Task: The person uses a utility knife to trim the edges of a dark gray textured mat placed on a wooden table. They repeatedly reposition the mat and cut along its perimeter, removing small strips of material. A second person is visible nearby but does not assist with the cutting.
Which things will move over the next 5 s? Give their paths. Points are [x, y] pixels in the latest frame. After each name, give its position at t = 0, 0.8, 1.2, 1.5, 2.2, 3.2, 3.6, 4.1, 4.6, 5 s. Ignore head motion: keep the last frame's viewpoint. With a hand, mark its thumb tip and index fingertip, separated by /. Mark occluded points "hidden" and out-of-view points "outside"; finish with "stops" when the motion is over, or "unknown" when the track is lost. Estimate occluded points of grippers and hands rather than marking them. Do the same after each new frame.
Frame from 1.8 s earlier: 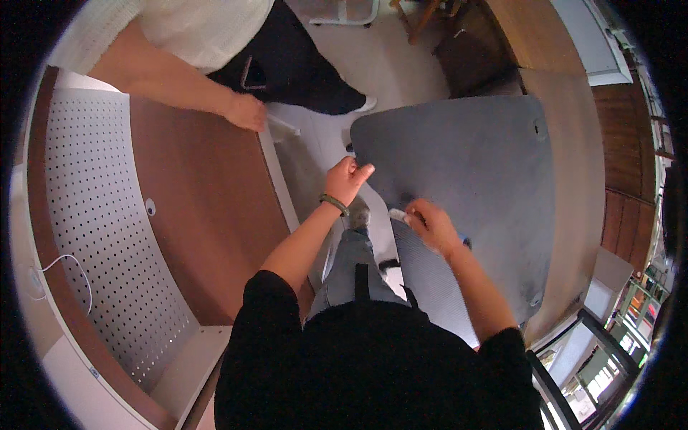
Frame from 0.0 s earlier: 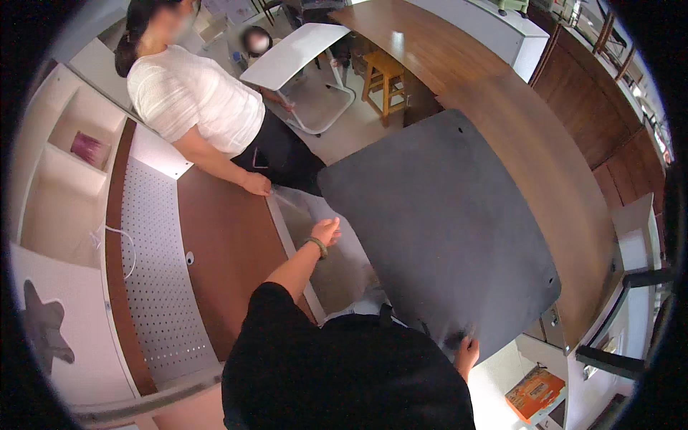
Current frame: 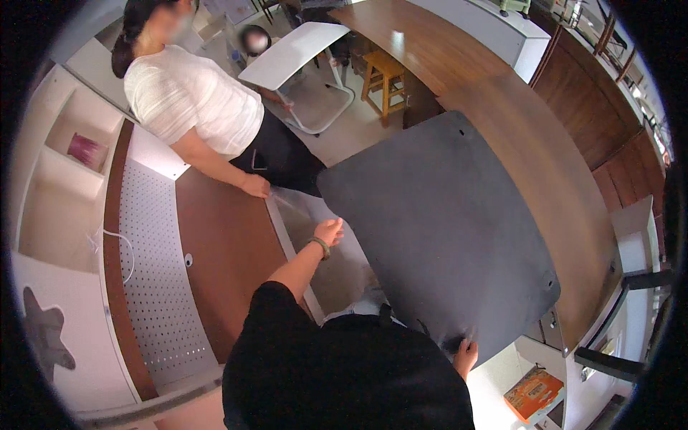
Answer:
utility knife with blue handle: [460, 344] [465, 333] [466, 334] [467, 336] [462, 346] [415, 140] [421, 148] stops
left hand: [338, 220]/[338, 227] [325, 195]/[329, 207] [322, 187]/[326, 203] [312, 171]/[317, 184] [318, 173]/[320, 183] [325, 149]/[324, 161] stops
right hand: [467, 339]/[467, 344] [465, 333]/[466, 338] [468, 331]/[468, 340] [469, 333]/[467, 341] [467, 335]/[466, 340] [413, 135]/[418, 140] [420, 142]/[421, 151] stops

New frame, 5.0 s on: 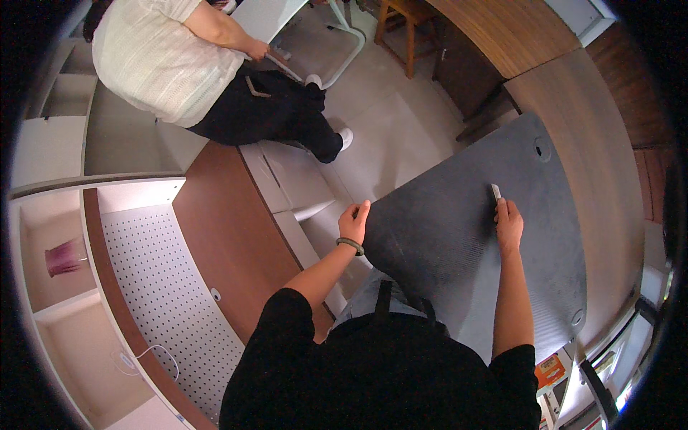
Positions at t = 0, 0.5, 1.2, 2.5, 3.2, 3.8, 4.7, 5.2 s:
utility knife with blue handle: [501, 206] [500, 206] [500, 204] [542, 139] [542, 138] [529, 142] [538, 141] [529, 145]
left hand: [367, 202]/[365, 212] [367, 201]/[364, 213] [359, 196]/[362, 205] [364, 225]/[358, 227] [363, 231]/[362, 228] [364, 227]/[360, 226] [367, 226]/[369, 223] [361, 227]/[363, 226]
right hand: [502, 199]/[499, 211] [501, 199]/[499, 210] [502, 196]/[500, 208] [537, 125]/[542, 129] [537, 124]/[541, 124] [521, 125]/[525, 125] [530, 124]/[532, 122] [524, 130]/[527, 130]

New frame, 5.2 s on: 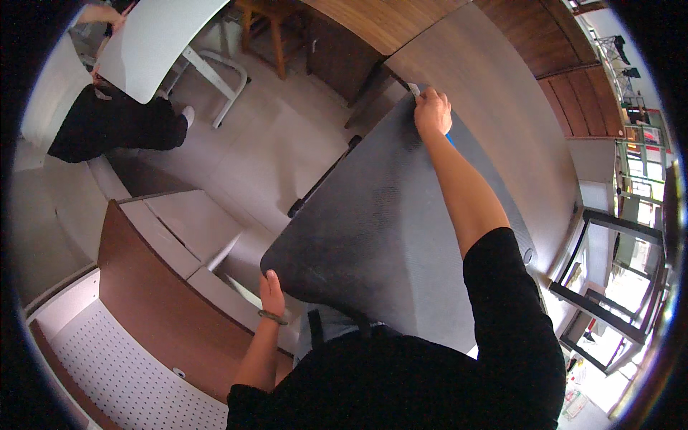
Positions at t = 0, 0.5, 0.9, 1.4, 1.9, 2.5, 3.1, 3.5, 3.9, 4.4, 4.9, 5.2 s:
utility knife with blue handle: [429, 112] [419, 122] [412, 117] [438, 103] [433, 99] [439, 101] [427, 106] [426, 105] [431, 100] [413, 117] [418, 112] [403, 123]
left hand: [269, 270]/[272, 265] [267, 275]/[272, 267] [265, 278]/[269, 270] [286, 260]/[288, 256] [286, 247]/[272, 243] [338, 181]/[318, 173] [336, 177]/[316, 171] [338, 173]/[317, 168] [343, 170]/[322, 165] [338, 170]/[318, 167] [344, 169]/[323, 166] [339, 167]/[318, 165]
right hand: [418, 97]/[422, 95] [406, 108]/[410, 105] [404, 106]/[409, 105] [424, 88]/[429, 88] [423, 89]/[430, 89] [428, 83]/[431, 81] [416, 88]/[419, 85] [413, 87]/[416, 87] [420, 84]/[423, 84] [398, 99]/[401, 99] [404, 97]/[409, 97] [386, 108]/[390, 106]

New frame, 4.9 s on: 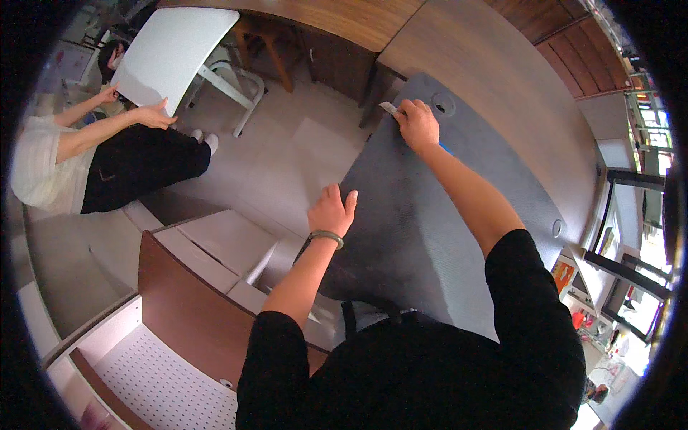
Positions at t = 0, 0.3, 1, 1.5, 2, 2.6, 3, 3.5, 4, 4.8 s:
utility knife with blue handle: [413, 125] [399, 140] [403, 133] [407, 127] [393, 152] [392, 150] [391, 151] [374, 182] [373, 206] [402, 232]
right hand: [397, 113]/[402, 112] [381, 129]/[385, 126] [390, 122]/[395, 122] [392, 117]/[398, 117] [378, 139]/[384, 138] [378, 141]/[385, 142] [376, 144]/[382, 143] [360, 170]/[368, 170] [358, 182]/[364, 182] [402, 212]/[403, 213]

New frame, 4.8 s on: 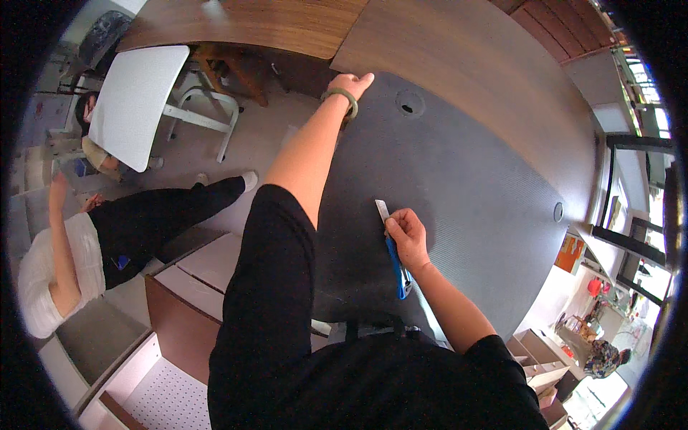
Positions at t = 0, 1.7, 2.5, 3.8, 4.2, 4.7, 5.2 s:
utility knife with blue handle: [391, 242] [409, 102] [404, 100] [391, 105] [383, 117] [387, 104] [381, 99]
left hand: [372, 78]/[359, 88] [320, 209]/[311, 204] [328, 208]/[318, 203] [325, 206]/[314, 202] [323, 202]/[312, 199] [320, 200]/[310, 197] [319, 197]/[310, 195]
right hand: [387, 222]/[389, 222] [406, 96]/[416, 96] [400, 96]/[411, 92] [381, 93]/[387, 90] [368, 101]/[374, 98] [377, 90]/[378, 81] [373, 90]/[374, 85]

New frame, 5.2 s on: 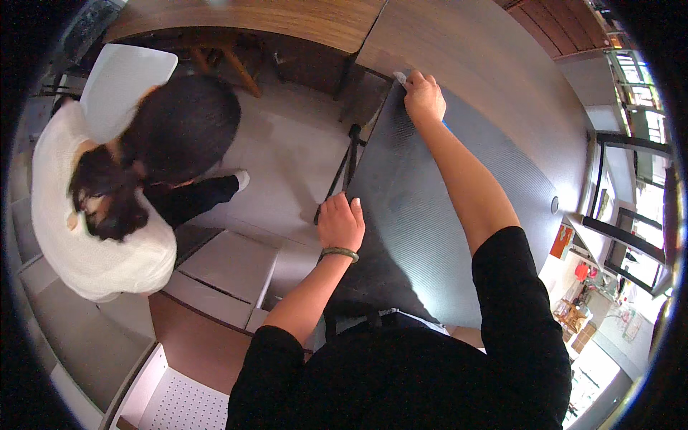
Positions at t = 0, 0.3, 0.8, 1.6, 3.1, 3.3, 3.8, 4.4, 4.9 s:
utility knife with blue handle: [416, 97] [412, 102] [417, 101] [421, 95] [384, 119] [396, 113] [387, 122] [384, 170] [348, 241]
left hand: [356, 199]/[343, 196] [356, 196]/[343, 194] [359, 195]/[346, 195] [363, 203]/[348, 202] [330, 219]/[317, 221] [331, 220]/[318, 222] [330, 223]/[317, 225] [340, 230]/[326, 233] [326, 235]/[325, 228]
right hand: [409, 87]/[409, 81] [404, 91]/[404, 84] [409, 87]/[410, 83] [415, 85]/[417, 82] [373, 103]/[376, 98] [385, 89]/[391, 87] [379, 109]/[383, 107] [372, 157]/[376, 155] [333, 237]/[339, 232]

